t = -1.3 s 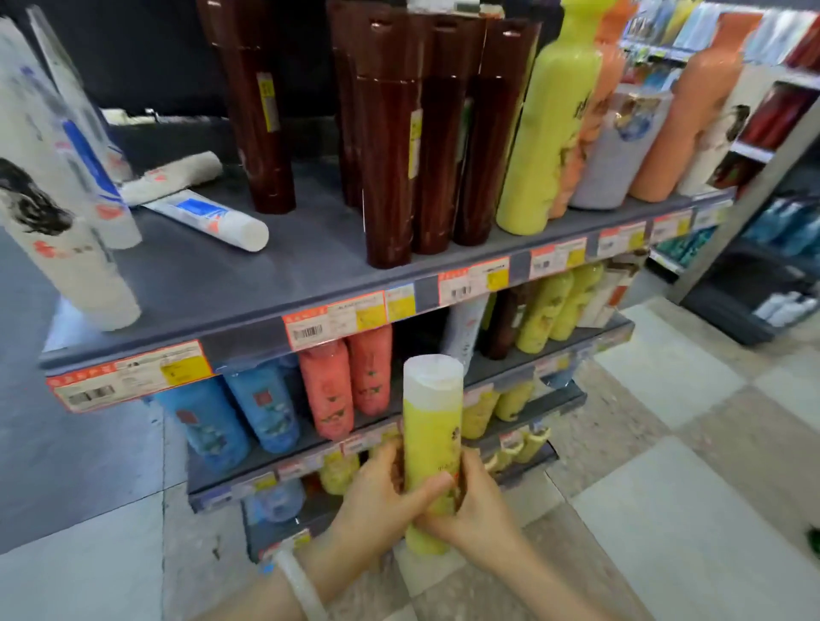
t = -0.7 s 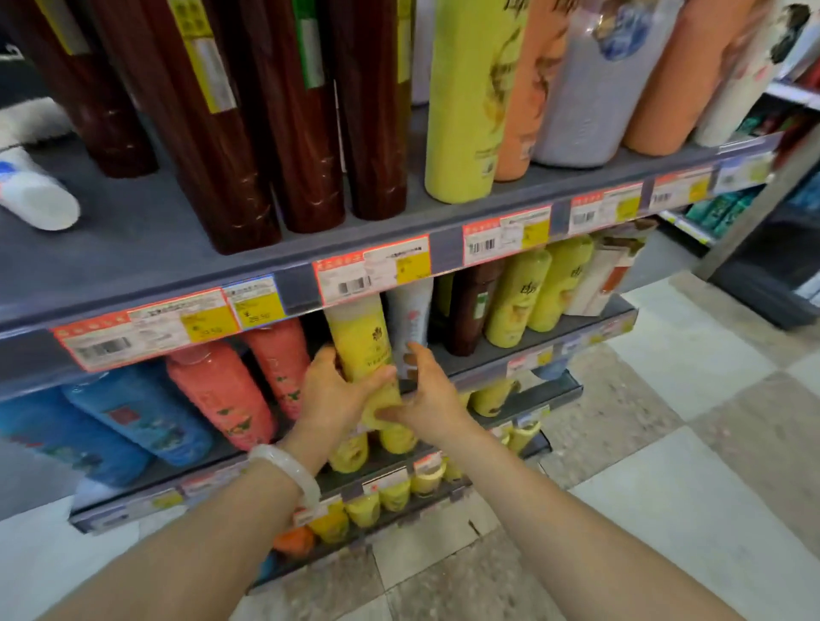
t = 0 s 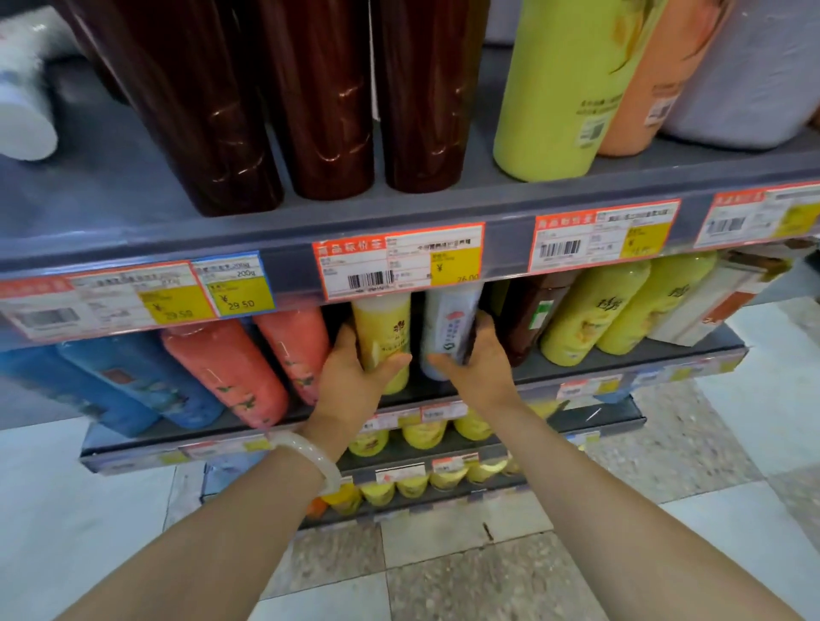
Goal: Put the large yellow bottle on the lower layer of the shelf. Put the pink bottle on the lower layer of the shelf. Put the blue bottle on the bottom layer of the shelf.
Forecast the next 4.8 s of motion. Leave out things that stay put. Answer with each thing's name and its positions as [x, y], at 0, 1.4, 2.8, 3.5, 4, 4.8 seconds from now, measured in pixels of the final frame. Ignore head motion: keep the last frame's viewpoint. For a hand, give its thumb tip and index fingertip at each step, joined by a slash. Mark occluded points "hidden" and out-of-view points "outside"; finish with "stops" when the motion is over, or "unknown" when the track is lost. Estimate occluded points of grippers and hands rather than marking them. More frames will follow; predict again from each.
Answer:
yellow bottle with white cap: [383, 333] [396, 348] [396, 348] [396, 348] hidden hidden
pink bottle: [231, 371] [255, 354] [238, 375] [238, 375] hidden hidden
pink bottle: [297, 348] [313, 342] [314, 367] [314, 367] hidden hidden
blue bottle: hidden hidden [1, 314] [1, 314] [67, 267] [6, 214]
blue bottle: [77, 388] [77, 388] [70, 391] [63, 368] stops
left hand: [408, 355]/[370, 325] [284, 392]/[240, 368] [113, 435]/[78, 391] outside [87, 310]/[100, 278] [4, 235]/[43, 201]
right hand: [430, 353]/[460, 315] [298, 383]/[324, 346] [124, 445]/[160, 416] outside [23, 335]/[92, 321] [60, 259]/[116, 249]

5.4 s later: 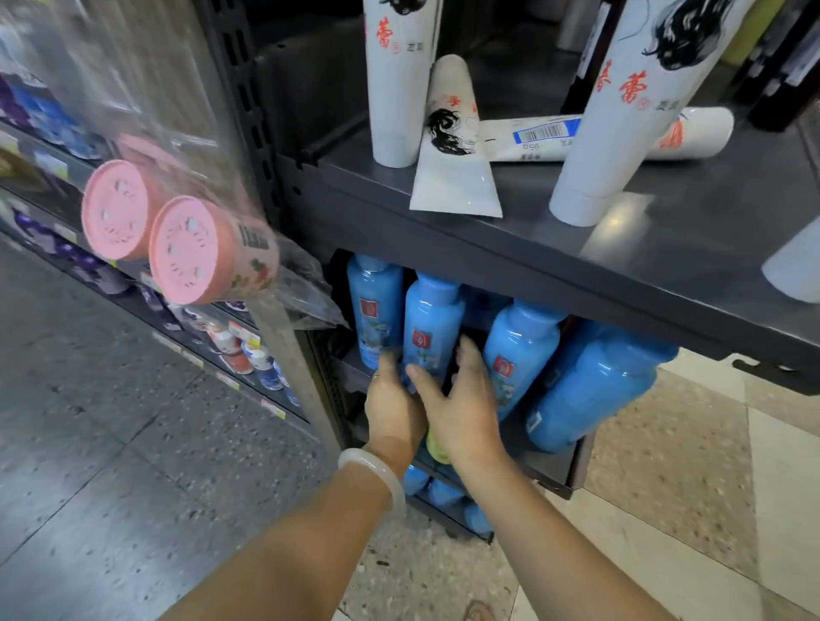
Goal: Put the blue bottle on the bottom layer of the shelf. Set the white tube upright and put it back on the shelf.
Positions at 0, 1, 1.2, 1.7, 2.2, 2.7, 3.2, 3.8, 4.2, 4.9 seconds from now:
blue bottle: [516, 355] [502, 355] [501, 357] [499, 371] stops
blue bottle: [593, 391] [593, 391] [593, 391] [589, 392] [570, 384] [557, 402] stops
white tube with black hair print: [452, 138] [452, 138] [452, 138] [452, 138] [452, 138] [452, 138] [452, 138] [452, 138] [452, 138] [460, 114]
white tube with black hair print: [641, 96] [641, 96] [641, 96] [641, 96] [641, 96] [641, 96] [641, 96] outside outside outside
left hand: [412, 373]/[406, 354] [445, 374]/[419, 342] [448, 387]/[413, 356] [575, 449]/[563, 393] [563, 427]/[545, 377] [542, 434]/[530, 391] [621, 265]/[608, 182] [663, 166]/[686, 131] [711, 198]/[723, 119] [448, 184]/[432, 153]
right hand: [412, 364]/[455, 333] [472, 379]/[520, 357] [472, 405]/[516, 380] [567, 432]/[601, 377] [558, 421]/[591, 382] [582, 433]/[601, 416] [646, 261]/[711, 212] [641, 117]/[649, 95] [684, 151]/[753, 64] [508, 159]/[533, 138]

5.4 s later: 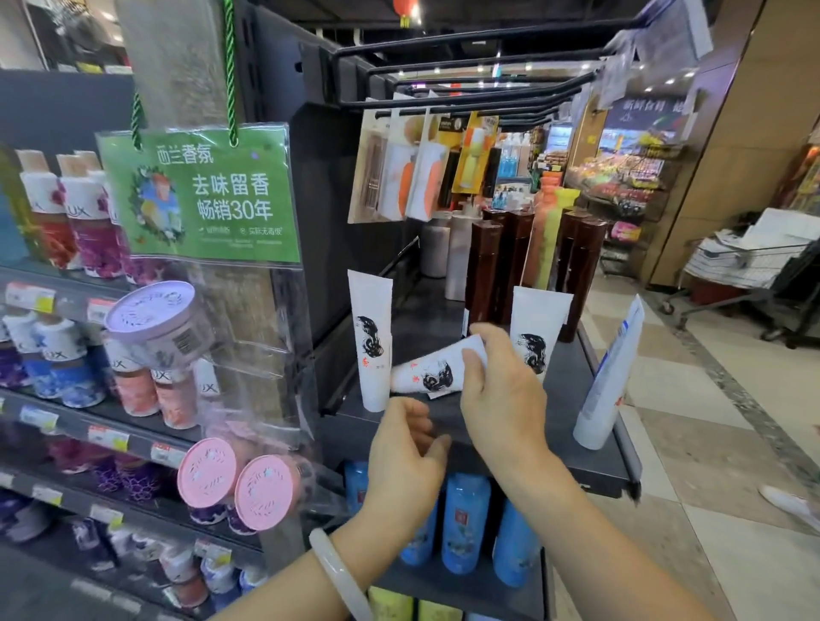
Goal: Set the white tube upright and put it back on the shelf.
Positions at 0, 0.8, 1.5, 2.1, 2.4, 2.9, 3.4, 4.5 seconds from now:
white tube with black hair print: [438, 371] [437, 357] [441, 348] stops
white tube with black hair print: [536, 335] [536, 335] [536, 335] [536, 335] [536, 335] [543, 357] [515, 355] [507, 355]
white tube with black hair print: [611, 374] [611, 374] [611, 374] [611, 374] [611, 374] [595, 365] [599, 372] [509, 382]
white tube with black hair print: [479, 370] [479, 370] [479, 370] [479, 370] [479, 370] [479, 370] [479, 370] [498, 371]
left hand: [449, 429]/[432, 410] [390, 389]/[376, 347] [399, 392]/[380, 366] [481, 439]/[470, 400] [539, 417]/[500, 369] [545, 403]/[517, 381] [520, 398]/[502, 387] [549, 412]/[542, 399]
right hand: [471, 344]/[471, 319] [416, 362]/[438, 343] [418, 398]/[433, 370] [500, 443]/[510, 429] [572, 433]/[621, 382] [559, 424]/[580, 403] [588, 436]/[590, 379] [523, 380]/[513, 361]

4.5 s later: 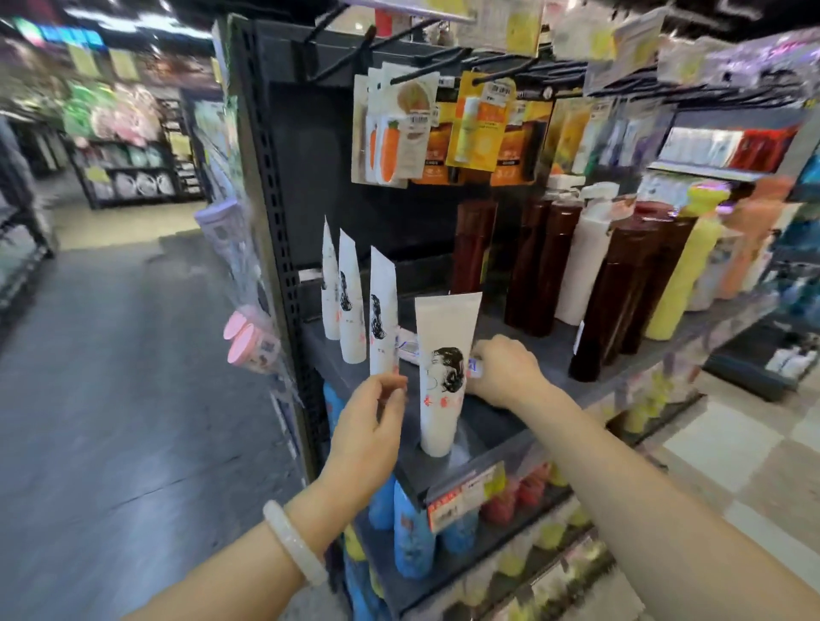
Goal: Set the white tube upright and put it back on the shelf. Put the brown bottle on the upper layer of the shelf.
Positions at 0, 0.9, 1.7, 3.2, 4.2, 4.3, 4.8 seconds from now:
white tube with black hair print: [445, 371] [434, 357] [414, 353] [413, 353] [403, 319] stops
white tube with black hair print: [442, 357] [514, 344] [481, 361] [467, 366] [462, 372] stops
left hand: [397, 389]/[409, 380] [458, 416]/[444, 383] [437, 412]/[419, 374] [424, 424]/[385, 368] [630, 525]/[617, 474] [634, 546]/[613, 495] [689, 512]/[660, 470]
right hand: [454, 374]/[472, 359] [488, 398]/[476, 369] [459, 418]/[465, 375] [432, 442]/[451, 374] [653, 485]/[652, 475] [668, 515]/[668, 506] [693, 499]/[689, 492]

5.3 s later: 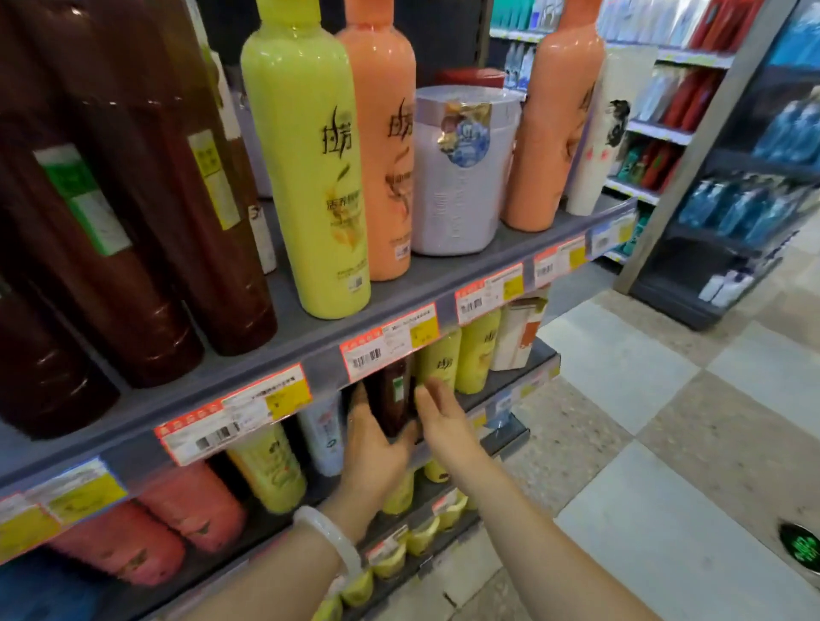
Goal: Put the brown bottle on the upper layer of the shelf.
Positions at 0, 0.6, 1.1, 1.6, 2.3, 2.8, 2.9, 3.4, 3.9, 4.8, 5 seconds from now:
brown bottle with green sticker: [391, 397] [412, 415] [305, 332] outside outside hidden hidden hidden outside outside outside
brown bottle with yellow sticker: [32, 339] [32, 339] [32, 339] [32, 339] [32, 339] [32, 339] [32, 339] outside outside outside outside
left hand: [417, 415]/[371, 376] [438, 421]/[407, 402] [386, 361]/[309, 326] outside outside outside outside unknown
right hand: [413, 386]/[420, 375] [432, 438]/[412, 407] [321, 437]/[310, 368] outside [2, 428]/[3, 365] outside outside outside outside outside/[14, 280] outside/[11, 274]

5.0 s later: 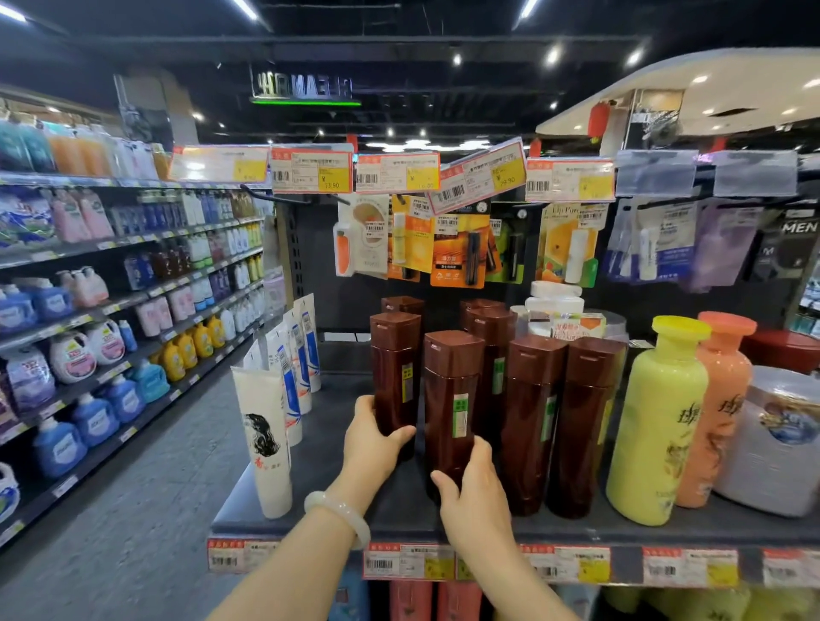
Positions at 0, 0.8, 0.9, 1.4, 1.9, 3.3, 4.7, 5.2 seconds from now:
brown bottle with green sticker: [451, 410] [450, 410] [451, 412] [478, 393] [486, 331] [486, 331] [486, 331] [483, 379]
brown bottle with green sticker: [529, 424] [529, 424] [529, 424] [529, 424] [527, 413] [496, 420] [503, 414] [530, 421]
brown bottle with yellow sticker: [584, 426] [584, 426] [584, 426] [584, 426] [583, 419] [606, 424] [414, 403] [414, 403]
left hand: [413, 425]/[388, 399] [470, 470]/[440, 420] [469, 475]/[449, 427] [494, 457]/[471, 418] [551, 463]/[511, 436] [501, 488]/[473, 438] [454, 460]/[454, 432] [487, 442]/[467, 414]
right hand: [439, 462]/[472, 424] [483, 495]/[481, 462] [529, 497]/[529, 483] [561, 492]/[585, 454] [553, 477]/[585, 420] [555, 480]/[583, 433] [470, 468]/[504, 433] [494, 468]/[530, 436]

